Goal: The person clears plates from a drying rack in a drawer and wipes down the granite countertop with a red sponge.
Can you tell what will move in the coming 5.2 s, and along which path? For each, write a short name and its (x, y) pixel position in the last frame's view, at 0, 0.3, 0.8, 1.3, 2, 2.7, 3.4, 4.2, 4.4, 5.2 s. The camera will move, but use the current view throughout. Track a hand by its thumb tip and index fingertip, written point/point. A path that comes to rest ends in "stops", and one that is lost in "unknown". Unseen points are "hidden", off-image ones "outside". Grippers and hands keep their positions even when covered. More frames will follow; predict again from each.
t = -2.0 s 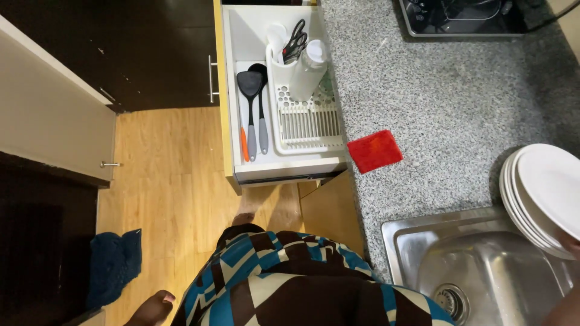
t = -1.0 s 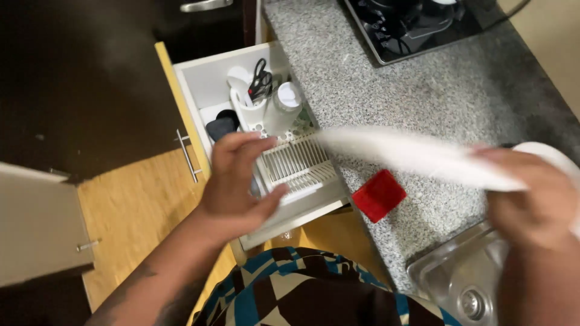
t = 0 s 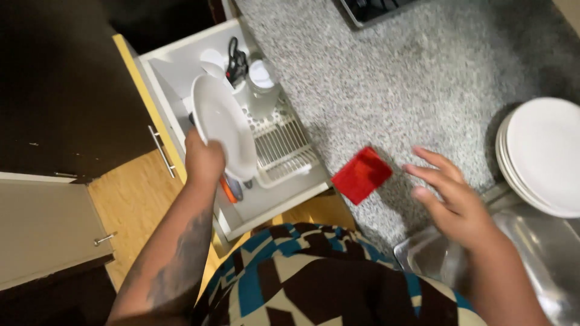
white round plate: (224, 127) (261, 114) (252, 104) (253, 102) (267, 117) (284, 134) (283, 137) (291, 131) (299, 130) (275, 132)
white round plate: (548, 154) (548, 154) (548, 154) (548, 154) (548, 154) (548, 154) (548, 154) (548, 154) (548, 154) (573, 159)
left hand: (208, 142)/(208, 129) (236, 119)/(231, 112) (240, 120)/(236, 120) (249, 126)/(241, 120) (255, 116)/(245, 115) (258, 115)/(239, 95) (253, 123)/(233, 95) (255, 137)/(234, 113) (261, 135)/(234, 113) (230, 161)/(207, 148)
right hand: (419, 190)/(409, 168) (508, 249)/(512, 221) (517, 265)/(526, 237) (497, 252)/(503, 223) (505, 267)/(507, 239) (555, 238)/(558, 222) (529, 239)/(540, 227) (579, 221)/outside outside outside

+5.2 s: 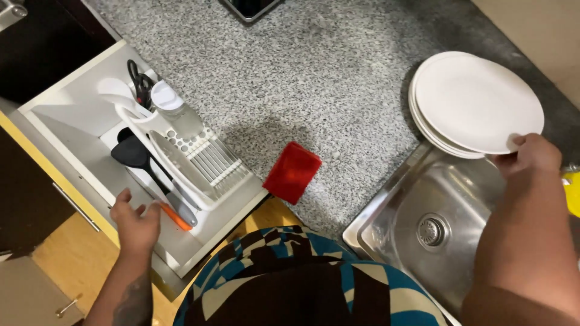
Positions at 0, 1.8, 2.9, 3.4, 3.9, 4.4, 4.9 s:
white round plate: (479, 104) (433, 221) (127, 145) (161, 131) (193, 164) (202, 165) (208, 173)
left hand: (154, 199)/(127, 191) (189, 204)/(198, 174) (116, 189)/(55, 149) (139, 129)/(104, 104) (173, 136)/(143, 113) (182, 142)/(151, 127) (196, 147)/(168, 120)
right hand: (515, 146)/(519, 132) (468, 193)/(418, 189) (348, 152)/(343, 125) (329, 211)/(330, 180) (337, 211)/(337, 183) (335, 213)/(336, 185) (337, 208)/(340, 187)

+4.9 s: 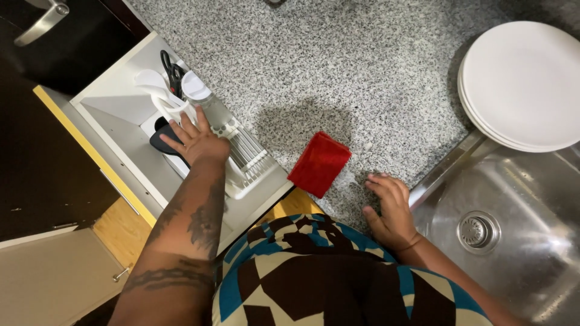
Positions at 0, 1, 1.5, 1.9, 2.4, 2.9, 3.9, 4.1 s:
white round plate: (233, 163) (235, 170) (226, 172) (231, 165) (217, 162) (235, 169) (216, 152) (216, 152)
left hand: (221, 138)/(194, 111) (242, 150)/(207, 126) (231, 143)/(202, 121) (225, 135)/(197, 111) (202, 131)/(184, 105) (215, 141)/(201, 118) (201, 197)/(182, 178) (205, 219)/(195, 197)
right hand: (362, 205)/(366, 182) (361, 204)/(364, 187) (363, 204)/(366, 188) (365, 202)/(368, 189) (367, 204)/(368, 192) (366, 204)/(368, 193) (493, 166)/(521, 165) (564, 141)/(579, 160)

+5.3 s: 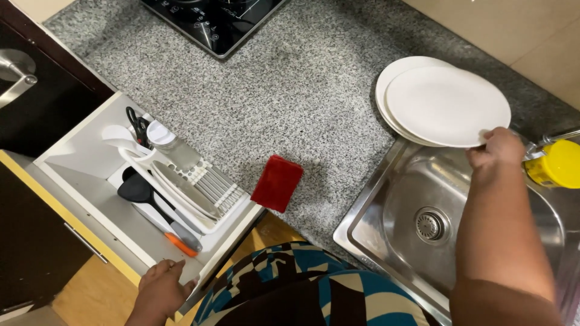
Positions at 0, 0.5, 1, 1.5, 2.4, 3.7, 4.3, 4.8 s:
white round plate: (449, 106) (480, 146) (513, 218) (430, 188) (137, 188) (189, 190) (202, 196) (204, 201)
left hand: (196, 277)/(182, 261) (188, 273)/(178, 254) (195, 256)/(193, 239) (222, 230)/(223, 195) (106, 224)/(92, 209) (157, 155)/(145, 144) (179, 155)/(156, 159) (186, 164)/(163, 164)
right hand: (484, 140)/(492, 126) (532, 169)/(542, 158) outside (487, 210)/(477, 183) (182, 180)/(158, 167) (296, 147)/(296, 127) (293, 147)/(297, 130) (297, 147)/(302, 130)

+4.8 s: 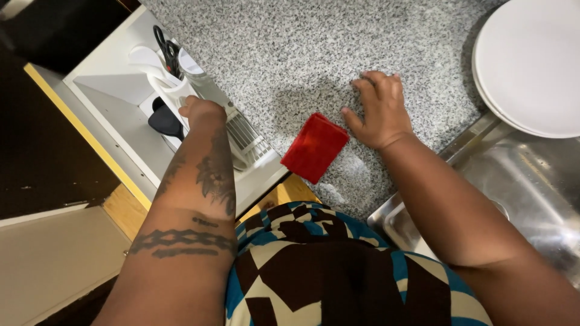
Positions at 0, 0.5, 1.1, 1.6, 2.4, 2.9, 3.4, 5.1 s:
white round plate: (232, 148) (190, 110) (227, 138) (217, 131) stops
white round plate: (536, 65) (536, 65) (536, 65) (536, 65) (550, 63) (555, 66) (565, 64) outside
left hand: (215, 106)/(192, 102) (222, 116)/(198, 107) (217, 111)/(193, 105) (221, 153)/(207, 123) (213, 205)/(198, 178) (206, 206)/(204, 189) (207, 203)/(205, 186) unknown
right hand: (345, 110)/(355, 87) (348, 108)/(357, 86) (349, 107)/(358, 86) (353, 102)/(363, 87) (547, 118)/(568, 132) (561, 125)/outside outside outside

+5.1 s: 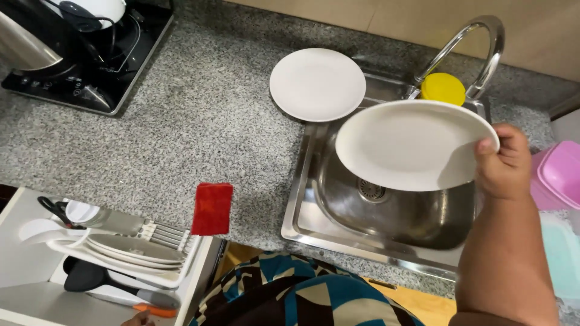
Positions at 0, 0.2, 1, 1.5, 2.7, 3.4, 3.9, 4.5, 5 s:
white round plate: (416, 146) (416, 149) (234, 193) (123, 217) (129, 240) (156, 244) (150, 239) (148, 244) (146, 246)
right hand: (485, 144)/(491, 134) (479, 141)/(482, 142) (273, 152)/(256, 156) (161, 185)/(118, 150) (285, 177)/(279, 156) (283, 179)/(279, 155) (285, 179)/(282, 157) stops

